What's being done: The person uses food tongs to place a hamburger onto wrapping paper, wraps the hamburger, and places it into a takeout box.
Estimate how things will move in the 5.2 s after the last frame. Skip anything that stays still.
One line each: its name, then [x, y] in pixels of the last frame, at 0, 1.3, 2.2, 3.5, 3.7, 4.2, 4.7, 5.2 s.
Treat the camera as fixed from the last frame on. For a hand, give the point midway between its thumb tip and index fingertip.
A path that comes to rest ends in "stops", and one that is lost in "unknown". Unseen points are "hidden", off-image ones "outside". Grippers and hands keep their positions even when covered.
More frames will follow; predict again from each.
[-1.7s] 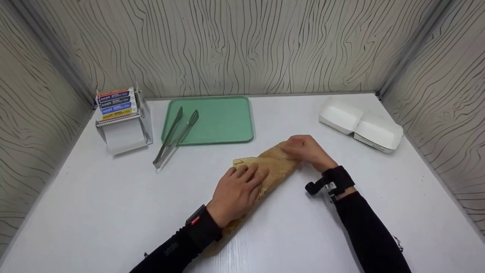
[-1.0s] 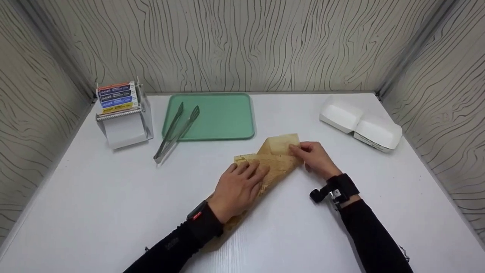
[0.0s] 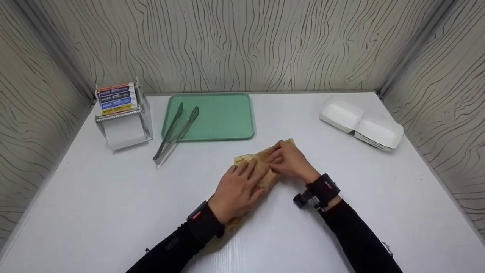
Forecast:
hamburger in brown wrapping paper: [256, 179] [255, 179] [254, 180] [253, 180] [253, 180] [253, 179] [247, 184] [247, 184]
right hand: [274, 171] [284, 155] [273, 162] [275, 170] [280, 160] [281, 165] [263, 179] [258, 187]

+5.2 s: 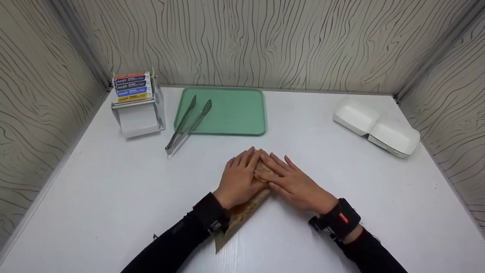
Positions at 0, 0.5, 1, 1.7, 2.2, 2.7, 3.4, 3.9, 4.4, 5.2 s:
hamburger in brown wrapping paper: [256, 180] [249, 182] [248, 183] [257, 183] [267, 183] [266, 181] [266, 175] [270, 168] [274, 167] [274, 164]
left hand: [271, 173] [265, 177] [255, 176] [252, 192] [261, 190] [261, 196] [262, 185] [268, 188] [268, 170] [274, 164]
right hand: [268, 184] [265, 182] [267, 189] [275, 188] [281, 197] [280, 203] [280, 202] [285, 190] [291, 177] [291, 168]

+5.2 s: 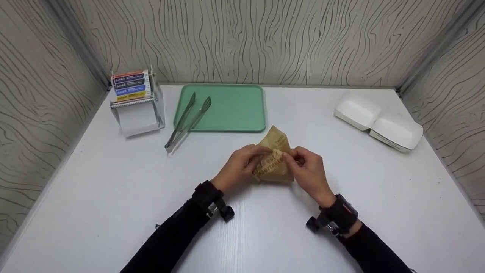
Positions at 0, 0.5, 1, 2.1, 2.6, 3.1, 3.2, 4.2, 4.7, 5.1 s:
hamburger in brown wrapping paper: [274, 161] [275, 161] [276, 164] [274, 171] stops
left hand: [274, 161] [273, 159] [274, 158] [273, 162] [282, 175] [276, 176] stops
right hand: [292, 164] [292, 157] [291, 158] [276, 178] stops

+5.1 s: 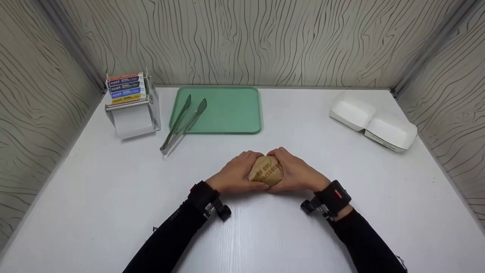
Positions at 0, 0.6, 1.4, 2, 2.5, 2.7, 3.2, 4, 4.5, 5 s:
left hand: [272, 179] [272, 179] [272, 179] [272, 179] [238, 140] [184, 123] [115, 132] [128, 133] [127, 137] [127, 141]

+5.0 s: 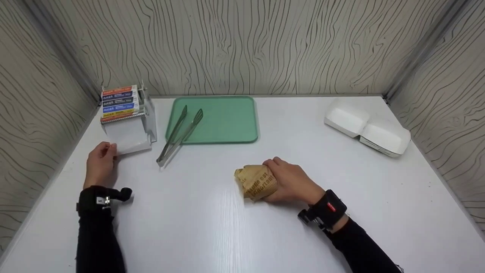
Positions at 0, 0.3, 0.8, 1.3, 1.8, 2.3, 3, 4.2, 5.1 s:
yellow-orange label sticker: [119, 116] [119, 116] [119, 116] [119, 116] [118, 116] [122, 114] [231, 125] [255, 157] [259, 162]
left hand: [123, 154] [123, 156] [121, 153] [116, 129] [115, 130] [120, 121] [226, 130] [256, 158] [258, 173]
right hand: [268, 191] [268, 191] [268, 191] [268, 191] [267, 191] [268, 191] [267, 192] [261, 188] [263, 180]

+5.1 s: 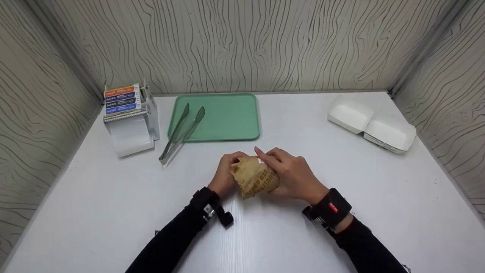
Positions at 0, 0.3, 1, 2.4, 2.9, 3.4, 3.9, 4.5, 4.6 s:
left hand: [260, 171] [258, 164] [263, 170] [258, 172] [257, 161] [266, 186] stops
right hand: [264, 177] [267, 173] [268, 172] [269, 177] [266, 182] [268, 189] [265, 191] stops

